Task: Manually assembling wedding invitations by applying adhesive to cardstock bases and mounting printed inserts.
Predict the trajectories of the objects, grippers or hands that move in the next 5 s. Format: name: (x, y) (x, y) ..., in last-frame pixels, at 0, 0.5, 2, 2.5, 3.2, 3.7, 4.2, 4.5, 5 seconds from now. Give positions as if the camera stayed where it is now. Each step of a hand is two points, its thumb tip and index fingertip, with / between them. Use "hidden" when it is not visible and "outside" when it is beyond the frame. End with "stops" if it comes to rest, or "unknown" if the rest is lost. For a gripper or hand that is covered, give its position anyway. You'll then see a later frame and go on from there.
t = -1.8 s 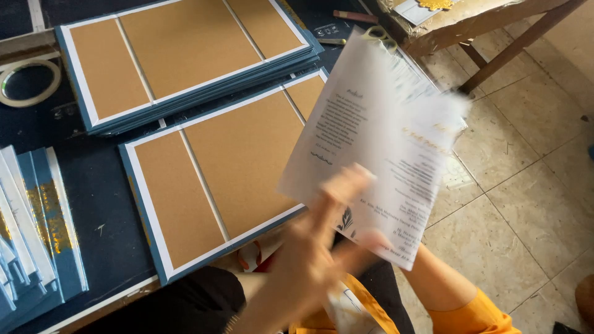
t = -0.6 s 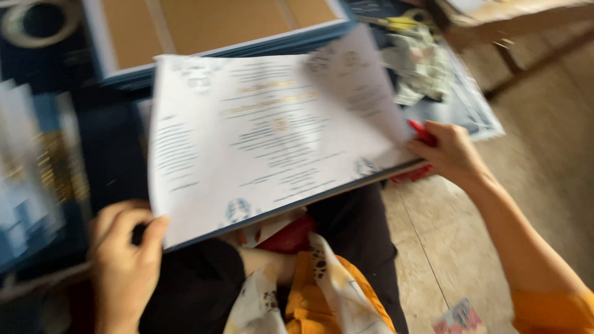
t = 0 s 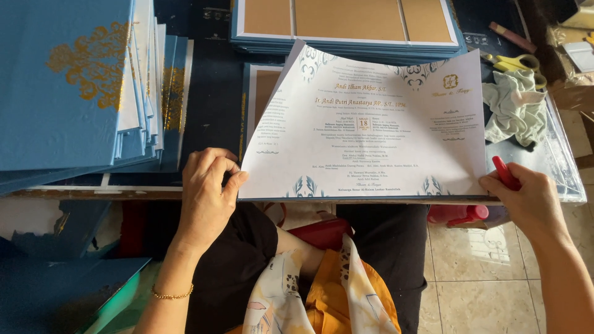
white printed invitation insert: (364, 128) (364, 132) (348, 136) (346, 134) (345, 139) (345, 143) (354, 143) (355, 140) (357, 132)
red pen-like creasing tool: (510, 179) (503, 182) (480, 203) (467, 214) (470, 215) (479, 209) (489, 204) (491, 206) (466, 227)
left hand: (244, 173)/(234, 176) (241, 174)/(241, 134) (326, 148)/(317, 110) (443, 123)/(434, 89) (442, 126)/(433, 93) (368, 120)/(360, 88) (275, 103)/(259, 72) (376, 166)/(355, 120) (391, 212)/(398, 154)
right hand: (484, 182)/(505, 197) (481, 182)/(494, 196) (457, 189)/(471, 199) (450, 195)/(455, 201) (454, 195)/(458, 202) (462, 196)/(474, 204) (474, 193)/(487, 204) (480, 191)/(492, 203) (448, 207)/(443, 189)

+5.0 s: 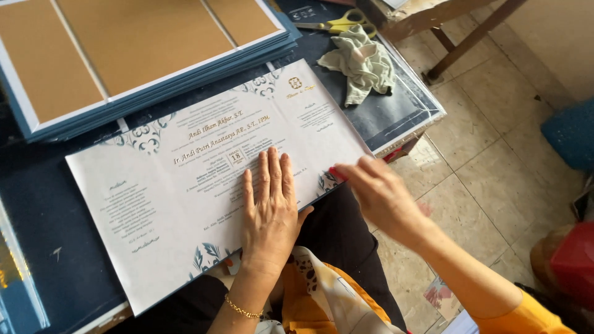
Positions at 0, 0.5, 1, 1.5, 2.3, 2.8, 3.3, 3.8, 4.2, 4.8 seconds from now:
red pen-like creasing tool: (371, 187) (298, 125) (331, 174) (364, 226) (267, 247) (274, 286) (204, 161) (254, 247) (225, 208) (311, 186)
left hand: (311, 205)/(286, 154) (302, 202)/(287, 153) (297, 196)/(289, 155) (299, 194)/(287, 153) (202, 214)/(158, 190) (203, 214)/(160, 191) (200, 216)/(163, 193) (196, 214)/(157, 190) (197, 213)/(160, 191) (196, 212)/(177, 178)
right hand: (350, 177)/(339, 164) (267, 89)/(271, 90) (302, 136)/(304, 139) (331, 183)/(326, 179) (230, 200)/(220, 188) (231, 236)/(228, 228) (171, 126)/(168, 118) (213, 198)/(213, 191) (190, 167)/(184, 151) (295, 192)/(262, 198)

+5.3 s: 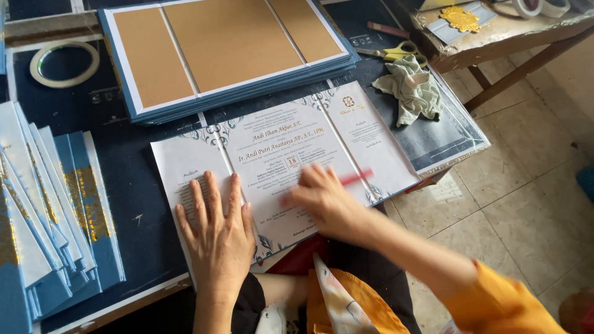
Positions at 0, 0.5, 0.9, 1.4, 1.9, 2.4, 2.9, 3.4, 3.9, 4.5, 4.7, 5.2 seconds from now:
red pen-like creasing tool: (332, 186) (275, 116) (326, 207) (337, 186) (433, 107) (433, 177) (403, 140) (376, 95) (420, 188) (380, 177) (401, 203) (351, 132)
pale green cloth rag: (410, 88) (410, 88) (410, 88) (410, 88) (397, 87) (397, 162) (372, 125) (360, 104) (381, 173) (346, 153) (363, 187) (313, 120)
left hand: (248, 208)/(234, 175) (251, 206)/(237, 175) (242, 205)/(227, 177) (228, 213)/(225, 181) (241, 212)/(217, 183) (347, 195)/(331, 156) (341, 194)/(327, 157) (346, 193)/(330, 155) (348, 190)/(330, 153) (330, 187)/(313, 157) (332, 186)/(315, 156) (329, 184)/(310, 155)
right hand: (311, 199)/(284, 201) (241, 122)/(238, 127) (293, 216)/(278, 223) (315, 198)/(292, 195) (387, 92)/(393, 80) (396, 170)/(388, 165) (370, 135)/(370, 132) (354, 97)/(348, 95) (381, 185)/(376, 180) (354, 182)/(342, 173) (373, 207)/(362, 199) (326, 137)/(320, 129)

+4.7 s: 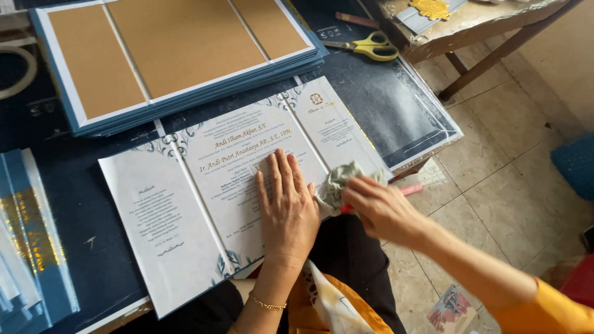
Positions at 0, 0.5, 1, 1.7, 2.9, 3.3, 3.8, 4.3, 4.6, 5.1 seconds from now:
red pen-like creasing tool: (382, 199) (329, 129) (305, 151) (329, 105) (193, 140) (337, 91) (238, 239) (187, 149) (304, 233) (315, 224)
pale green cloth rag: (343, 186) (288, 120) (283, 134) (299, 88) (127, 157) (290, 87) (166, 267) (128, 164) (239, 232) (279, 197)
left hand: (311, 187)/(292, 157) (308, 185)/(287, 157) (206, 202)/(163, 179) (211, 204)/(162, 182) (167, 222)/(151, 195) (148, 175)/(142, 146) (133, 155)/(138, 134) (126, 169)/(137, 139) (135, 158)/(125, 139) (129, 157)/(119, 140)
right hand: (355, 204)/(343, 197) (303, 135)/(296, 127) (267, 158)/(259, 148) (288, 92)/(288, 88) (167, 156)/(149, 134) (306, 91)/(303, 77) (204, 252)/(202, 252) (161, 172)/(142, 165) (278, 238)/(264, 230) (289, 220)/(285, 213)

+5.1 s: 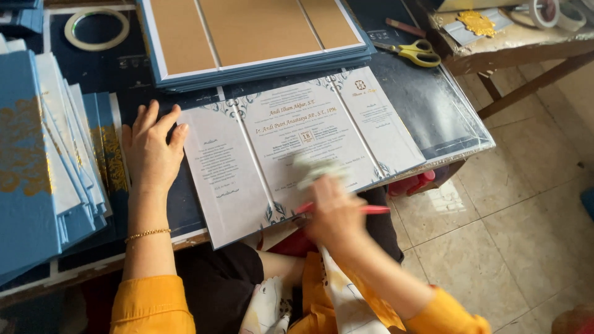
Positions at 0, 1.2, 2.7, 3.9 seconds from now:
red pen-like creasing tool: (345, 210) (339, 230) (238, 136) (395, 112)
pale green cloth rag: (320, 174) (295, 201) (196, 117) (353, 96)
left hand: (186, 127)/(180, 111) (179, 135)/(175, 117) (175, 141)/(176, 125) (284, 189)/(269, 150)
right hand: (321, 204)/(319, 196) (315, 229)/(309, 207) (201, 138)/(200, 125) (372, 108)/(370, 104)

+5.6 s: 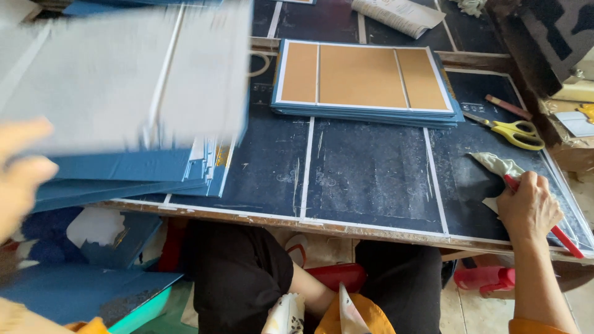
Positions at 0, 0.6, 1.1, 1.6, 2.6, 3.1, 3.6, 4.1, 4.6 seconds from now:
white printed invitation insert: (93, 79) (84, 117) (170, 126) stops
blue cover with brown cardboard panels: (97, 83) (90, 119) hidden hidden hidden hidden hidden hidden hidden
blue cover with brown cardboard panels: (360, 76) (360, 76) (360, 76) (371, 65) hidden (380, 184) (360, 174) stops
red pen-like creasing tool: (544, 217) (539, 214) (534, 190) (542, 180) (556, 185) (557, 179) (401, 129) (364, 113) (364, 125)
pale green cloth rag: (499, 174) (492, 167) (499, 155) (505, 161) stops
left hand: (45, 161)/(44, 125) (217, 154)/(215, 147) (321, 116)/(330, 105) (351, 98)/(356, 91) unknown
right hand: (514, 189)/(522, 188) (485, 172)/(509, 186) (503, 164)/(519, 163) (504, 149)/(538, 131) (539, 154)/(543, 149) (523, 153)/(523, 141) (370, 142)/(356, 133) (328, 126)/(326, 125) (325, 131)/(329, 129)

